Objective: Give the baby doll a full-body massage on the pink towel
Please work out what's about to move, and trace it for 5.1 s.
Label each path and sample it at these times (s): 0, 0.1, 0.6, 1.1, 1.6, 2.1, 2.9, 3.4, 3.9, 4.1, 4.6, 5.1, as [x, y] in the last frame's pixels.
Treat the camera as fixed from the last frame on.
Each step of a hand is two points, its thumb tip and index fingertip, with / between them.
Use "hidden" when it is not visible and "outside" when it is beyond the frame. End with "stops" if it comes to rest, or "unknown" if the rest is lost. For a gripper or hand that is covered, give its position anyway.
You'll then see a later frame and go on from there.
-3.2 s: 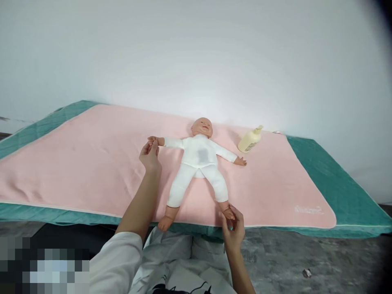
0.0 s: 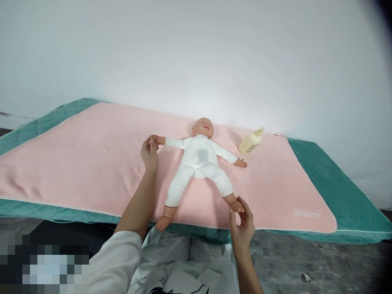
left hand: [153, 138]/[154, 137] [152, 138]/[154, 138] [157, 143]/[156, 143] [170, 145]/[164, 132] [188, 158]/[190, 152] [191, 161]/[197, 159] [176, 149]/[171, 140] [155, 141]/[156, 144] [160, 143]/[157, 142] [165, 143]/[159, 139] [190, 158]/[193, 154] [190, 160]/[196, 159]
right hand: [232, 211]/[242, 200] [231, 214]/[240, 203] [220, 219]/[227, 209] [231, 213]/[242, 205] [227, 182]/[237, 171] [216, 172]/[225, 160] [229, 211]/[239, 200] [220, 220]/[227, 208] [218, 219]/[228, 209] [223, 220]/[234, 210] [224, 198]/[239, 192] [215, 172]/[225, 162]

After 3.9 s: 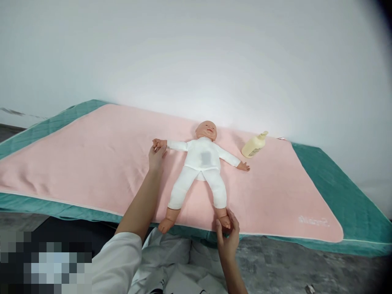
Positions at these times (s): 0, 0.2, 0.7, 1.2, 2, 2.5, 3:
left hand: [164, 144]/[161, 143] [169, 145]/[164, 140] [193, 160]/[196, 155] [194, 162]/[199, 161] [178, 150]/[174, 144] [159, 145]/[158, 146] [159, 144]/[147, 142]
right hand: [220, 222]/[230, 212] [225, 223]/[236, 214] [227, 201]/[242, 195] [218, 175]/[228, 165] [230, 215]/[240, 207] [217, 226]/[223, 215] [214, 229]/[219, 220]

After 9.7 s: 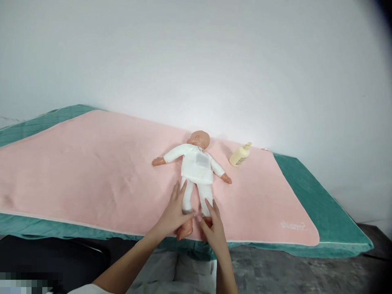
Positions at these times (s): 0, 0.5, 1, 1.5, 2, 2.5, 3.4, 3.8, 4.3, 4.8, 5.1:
left hand: [194, 209]/[186, 182] [181, 214]/[184, 186] [176, 211]/[180, 185] [196, 184]/[202, 180] [192, 183]/[199, 181] [192, 182]/[200, 177] [192, 182]/[199, 175] [199, 179]/[201, 164] [198, 178]/[199, 164] [202, 173]/[201, 158] [202, 170]/[201, 158]
right hand: [201, 216]/[207, 200] [201, 218]/[203, 202] [202, 218]/[204, 203] [205, 187]/[199, 180] [205, 186]/[197, 180] [206, 184]/[200, 177] [204, 183]/[199, 174] [203, 173]/[200, 164] [202, 173]/[198, 165] [206, 165]/[203, 158] [204, 164]/[201, 157]

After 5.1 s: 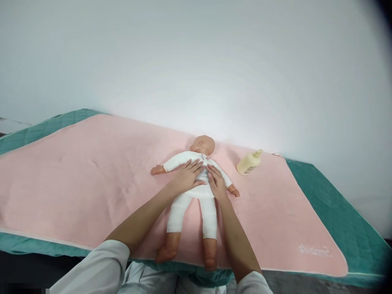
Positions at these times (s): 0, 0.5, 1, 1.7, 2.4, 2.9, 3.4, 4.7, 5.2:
left hand: [206, 181]/[206, 167] [206, 181]/[204, 168] [207, 176]/[205, 163] [208, 169]/[206, 158] [206, 170]/[204, 159] [205, 169]/[204, 160] [200, 167]/[204, 162] [193, 199]/[201, 195] [195, 199]/[201, 191]
right hand: [209, 174]/[205, 166] [208, 174]/[204, 167] [208, 171]/[204, 163] [207, 165]/[203, 159] [206, 167]/[202, 160] [206, 167]/[203, 159] [214, 171]/[210, 164] [209, 206]/[205, 195] [207, 201]/[202, 191]

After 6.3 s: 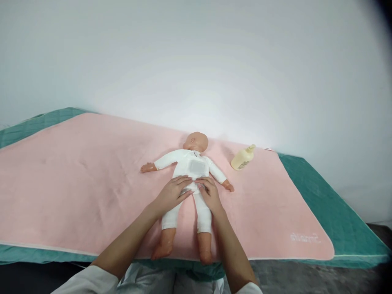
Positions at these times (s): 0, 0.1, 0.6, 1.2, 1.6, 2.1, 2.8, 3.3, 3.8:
left hand: [193, 191]/[195, 182] [194, 188]/[195, 181] [191, 182]/[196, 177] [192, 181]/[197, 175] [195, 181]/[199, 171] [197, 180]/[198, 172] [198, 177]/[198, 166] [200, 176]/[199, 162] [201, 174]/[198, 162]
right hand: [199, 184]/[194, 181] [199, 182]/[195, 182] [204, 180]/[198, 175] [204, 179]/[198, 175] [203, 177]/[198, 169] [201, 177]/[197, 170] [199, 174]/[196, 165] [200, 170]/[198, 161] [198, 168]/[196, 161]

